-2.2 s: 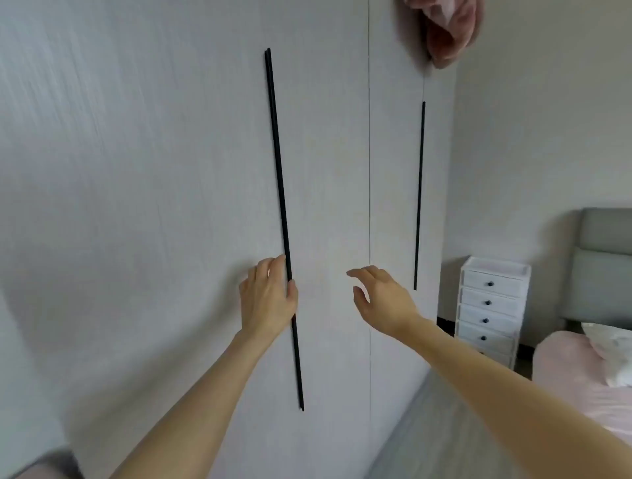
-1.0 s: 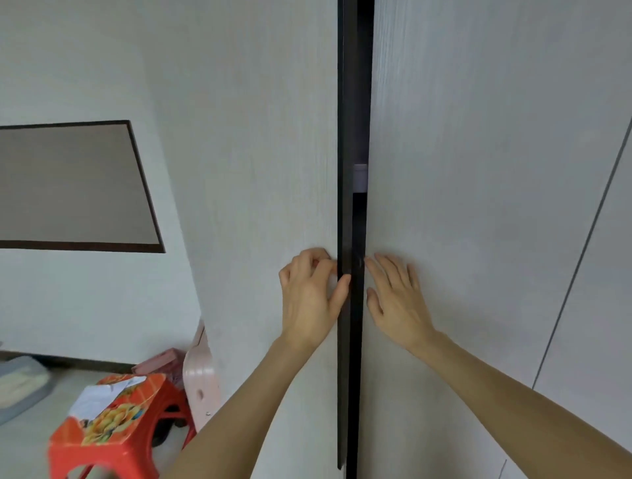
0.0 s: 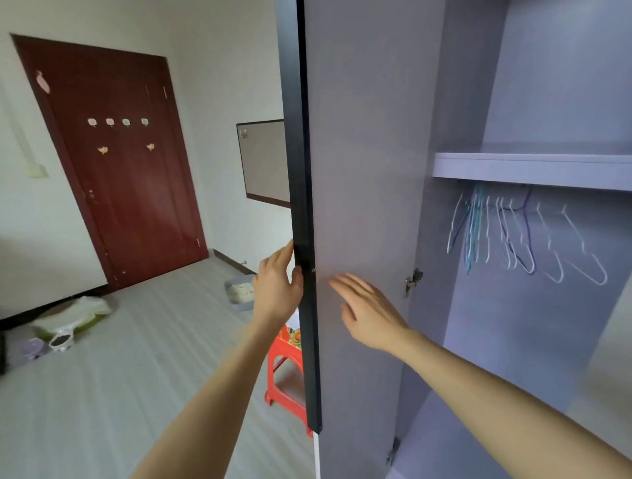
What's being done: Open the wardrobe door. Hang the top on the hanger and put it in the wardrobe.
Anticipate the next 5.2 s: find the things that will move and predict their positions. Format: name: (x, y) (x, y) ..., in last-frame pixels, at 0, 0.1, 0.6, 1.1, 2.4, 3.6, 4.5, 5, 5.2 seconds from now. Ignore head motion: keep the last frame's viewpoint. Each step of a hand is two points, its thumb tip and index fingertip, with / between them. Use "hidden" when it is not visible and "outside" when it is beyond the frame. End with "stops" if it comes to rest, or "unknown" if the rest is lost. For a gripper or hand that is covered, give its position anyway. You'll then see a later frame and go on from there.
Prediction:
wardrobe door with long black handle: (360, 237) (356, 238) (334, 259) stops
plain wardrobe door without handle: (607, 385) (607, 385) (607, 385) outside hidden outside hidden hidden hidden
left hand: (295, 264)/(296, 239) (309, 277)/(301, 250) (531, 278)/(527, 258) outside unknown
right hand: (343, 300)/(329, 274) (369, 303)/(354, 284) outside/(615, 300) outside unknown

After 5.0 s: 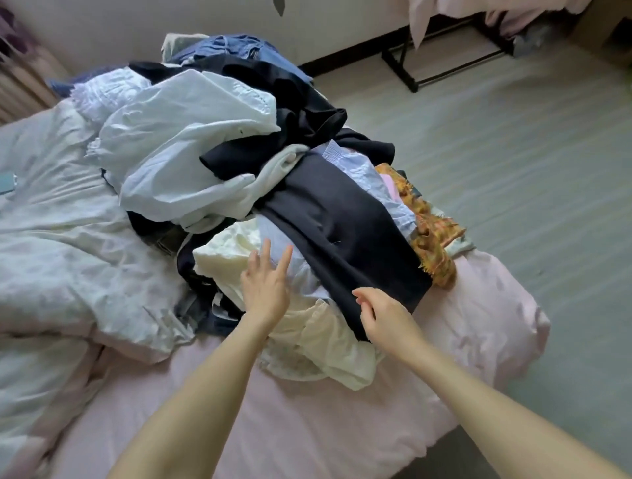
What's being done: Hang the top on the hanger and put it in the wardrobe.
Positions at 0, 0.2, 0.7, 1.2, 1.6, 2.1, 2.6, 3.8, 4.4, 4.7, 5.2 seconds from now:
light gray T-shirt with dog print: (291, 262) (292, 254) (291, 260) (460, 324) outside hidden hidden hidden hidden hidden hidden
left hand: (277, 279)/(286, 242) (277, 253)/(287, 247) (294, 238)/(270, 272) (421, 311)/(419, 301) outside unknown
right hand: (364, 300)/(352, 287) (350, 282)/(340, 269) (318, 256)/(312, 246) (587, 310)/(552, 305) unknown

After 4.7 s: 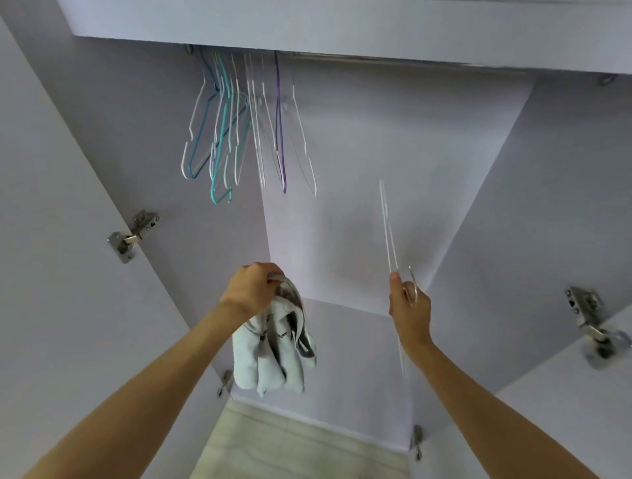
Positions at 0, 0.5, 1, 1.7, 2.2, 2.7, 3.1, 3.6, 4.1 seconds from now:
light gray T-shirt with dog print: (274, 341) (258, 363) (257, 349) (293, 321) (293, 314) (320, 319) (305, 327) (349, 342) (480, 268)
white wire hanger: (395, 272) (341, 249) (311, 229) (320, 256) (312, 245) (331, 252) (334, 256) (343, 257) (523, 164)
left hand: (268, 276)/(283, 274) (260, 285)/(260, 290) (255, 279)/(262, 284) (188, 273)/(195, 271) (236, 255)/(217, 234) (248, 278)/(238, 240) (265, 261)/(270, 266) (298, 264)/(291, 246) (434, 197)/(465, 150)
right hand: (392, 276)/(394, 300) (378, 268)/(373, 297) (349, 238)/(348, 276) (354, 230)/(359, 256) (325, 220)/(338, 242) (340, 232)/(354, 253) (396, 264)/(389, 245) (429, 286)/(432, 301) (558, 225)/(555, 242)

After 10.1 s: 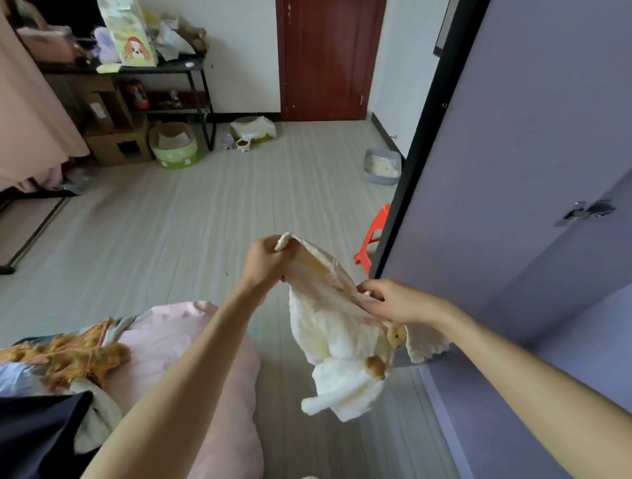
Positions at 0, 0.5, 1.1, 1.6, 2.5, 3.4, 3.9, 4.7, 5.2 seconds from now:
cream blouse with brown decoration: (341, 331) (390, 331) (521, 353) outside outside outside outside outside outside
left hand: (290, 245)/(292, 257) (353, 256)/(358, 251) (495, 276)/(498, 284) outside outside outside outside (600, 247)/(600, 250) (614, 245)/(621, 249)
right hand: (353, 300)/(350, 301) (507, 315)/(504, 312) outside outside outside outside outside outside outside

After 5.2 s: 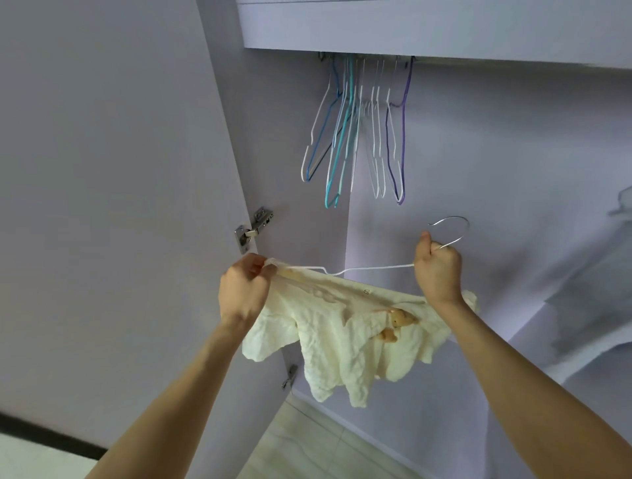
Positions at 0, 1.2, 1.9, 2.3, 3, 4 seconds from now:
cream blouse with brown decoration: (346, 331) (331, 354) (337, 338) (403, 361) (627, 317) outside
white wire hanger: (385, 270) (369, 272) (363, 262) (425, 277) outside outside
left hand: (269, 262)/(273, 265) (281, 286)/(287, 289) (285, 278)/(288, 280) (368, 274)/(364, 252) (622, 163)/outside (488, 272)/(493, 231)
right hand: (425, 234)/(427, 269) (433, 297)/(438, 296) (475, 302)/(471, 272) (528, 339)/(526, 334) outside (567, 300)/(550, 290)

